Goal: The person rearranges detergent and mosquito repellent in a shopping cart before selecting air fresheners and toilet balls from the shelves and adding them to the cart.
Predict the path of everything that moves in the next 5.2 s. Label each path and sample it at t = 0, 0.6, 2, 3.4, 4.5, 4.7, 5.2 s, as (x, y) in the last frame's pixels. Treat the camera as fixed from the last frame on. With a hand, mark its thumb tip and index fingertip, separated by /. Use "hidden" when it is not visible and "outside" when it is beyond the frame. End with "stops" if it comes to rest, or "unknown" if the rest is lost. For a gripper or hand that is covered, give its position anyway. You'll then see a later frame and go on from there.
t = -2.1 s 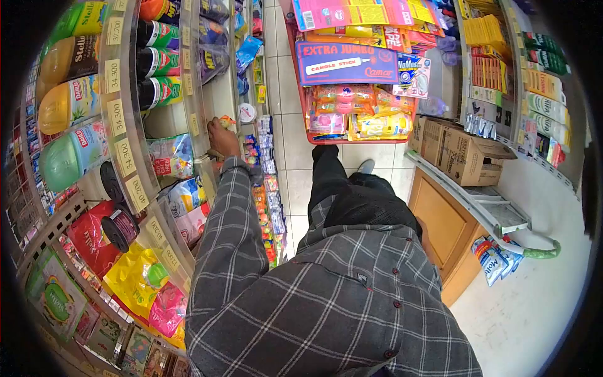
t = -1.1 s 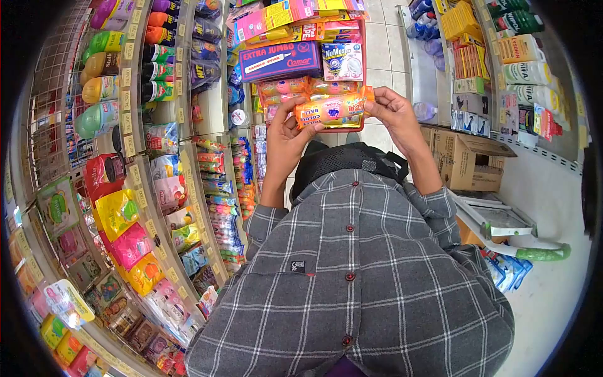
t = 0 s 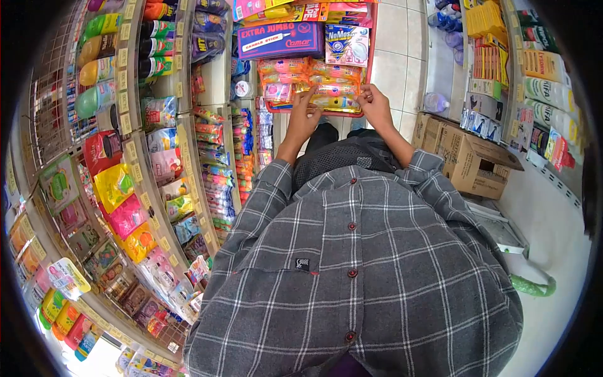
orange toilet ball pack: (334, 97) (329, 94) (348, 78) stops
orange toilet ball pack: hidden hidden hidden (281, 93) (348, 84) (347, 84) (346, 89)
left hand: (321, 111)/(316, 88) (317, 111)/(307, 92) (219, 100)/(216, 97) (284, 109)/(275, 98) (335, 91)/(324, 87) (333, 90)/(321, 91) (281, 104)/(270, 108)
right hand: (356, 97)/(361, 89) (352, 101)/(363, 94) (375, 172)/(373, 174) (392, 117)/(384, 115) (368, 77)/(376, 73) (368, 77)/(374, 72) (377, 101)/(375, 99)

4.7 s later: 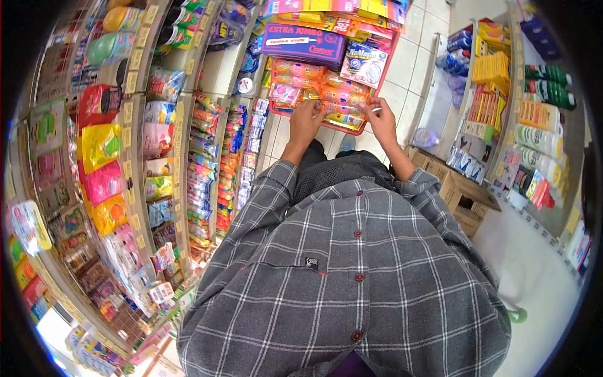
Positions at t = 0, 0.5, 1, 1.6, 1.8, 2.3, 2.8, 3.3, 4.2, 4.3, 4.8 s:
red shopping cart full of goods: (332, 52) (332, 52) (320, 44) (323, 43) (324, 44) (320, 64) (313, 84) (306, 91) (298, 111) (297, 113) (312, 117)
orange toilet ball pack: (341, 108) (319, 174) stops
left hand: (327, 111)/(316, 109) (276, 113)/(265, 114) (278, 103)/(271, 107) (275, 106)/(267, 105) (274, 114)/(267, 111) (270, 139)/(261, 133) (265, 148)/(257, 144) (263, 153)/(262, 150) (259, 170)/(261, 162) (257, 166)/(259, 162) (284, 199)/(272, 187)
right hand: (362, 105)/(369, 103) (366, 129)/(364, 126) (352, 130)/(355, 131) (353, 129)/(357, 129) (355, 135)/(360, 135) (349, 161)/(355, 161) (342, 173)/(349, 170) (340, 180)/(347, 178) (335, 200)/(342, 194) (336, 202)/(343, 195) (339, 237)/(340, 237)

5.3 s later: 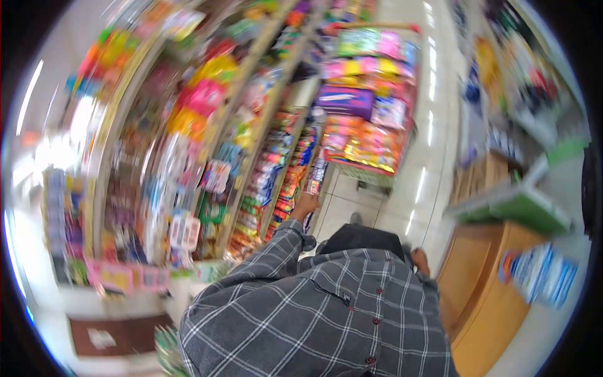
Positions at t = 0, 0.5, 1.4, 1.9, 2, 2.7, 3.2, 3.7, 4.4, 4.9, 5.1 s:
left hand: (319, 195)/(315, 203) (313, 243)/(313, 244) (304, 235)/(301, 232) (301, 239)/(297, 237) (301, 243)/(300, 242) (281, 221)/(286, 221) (296, 250)/(297, 248) (301, 267)/(304, 266) (302, 249)/(306, 249) (288, 244)/(293, 244) (292, 245)/(296, 244)
right hand: (411, 251)/(413, 253) (378, 210)/(385, 211) (127, 129)/(131, 99) (121, 146)/(98, 128) (125, 141)/(99, 126) (146, 150)/(129, 127) (136, 128)/(135, 125) (131, 119)/(132, 115) (128, 113)/(129, 111) (132, 113)/(134, 111) (134, 111)/(137, 110)

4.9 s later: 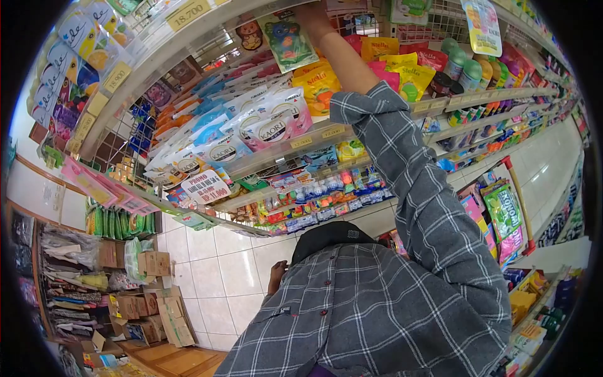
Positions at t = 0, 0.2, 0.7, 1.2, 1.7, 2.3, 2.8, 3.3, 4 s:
green koala air freshener packet: (287, 41) (291, 44) (305, 61) (381, 186) (419, 203) (465, 212) (484, 216) (481, 221) hidden
left hand: (284, 261)/(287, 261) (286, 263)/(289, 263) (287, 246)/(291, 252) (376, 197)/(376, 202) (419, 210)/(417, 214) (398, 219)/(400, 218) (395, 224)/(397, 222) (393, 227)/(396, 225) (386, 219)/(389, 217)
right hand: outside (283, 2)/(287, 2) (314, 26)/(314, 29) (417, 179)/(413, 179) (431, 243)/(429, 241) (484, 237)/(480, 234) (492, 229)/(500, 224) (483, 235)/(488, 230) (481, 192)/(483, 189)

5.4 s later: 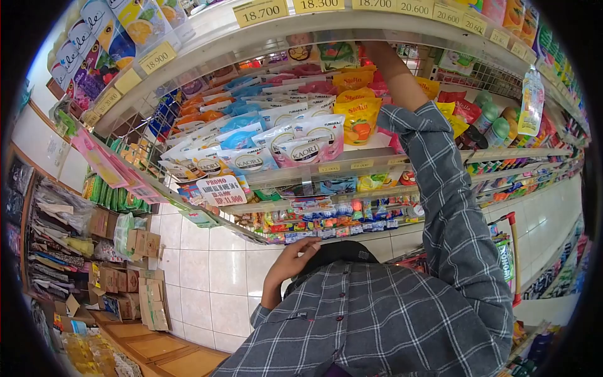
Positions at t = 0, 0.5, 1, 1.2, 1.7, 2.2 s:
green koala air freshener packet: (337, 53) (329, 57) (330, 65) (335, 62) (347, 77) (410, 218)
left hand: (317, 248)/(319, 240) (319, 256)/(321, 250) (313, 256)/(314, 247) (315, 258)/(318, 250) (321, 269)/(324, 260) (388, 241)/(391, 236)
right hand: (341, 22)/(344, 18) (343, 14)/(341, 12) (332, 12)/(324, 12) (339, 9)/(330, 10) (365, 16)/(352, 16) (443, 197)/(438, 190)

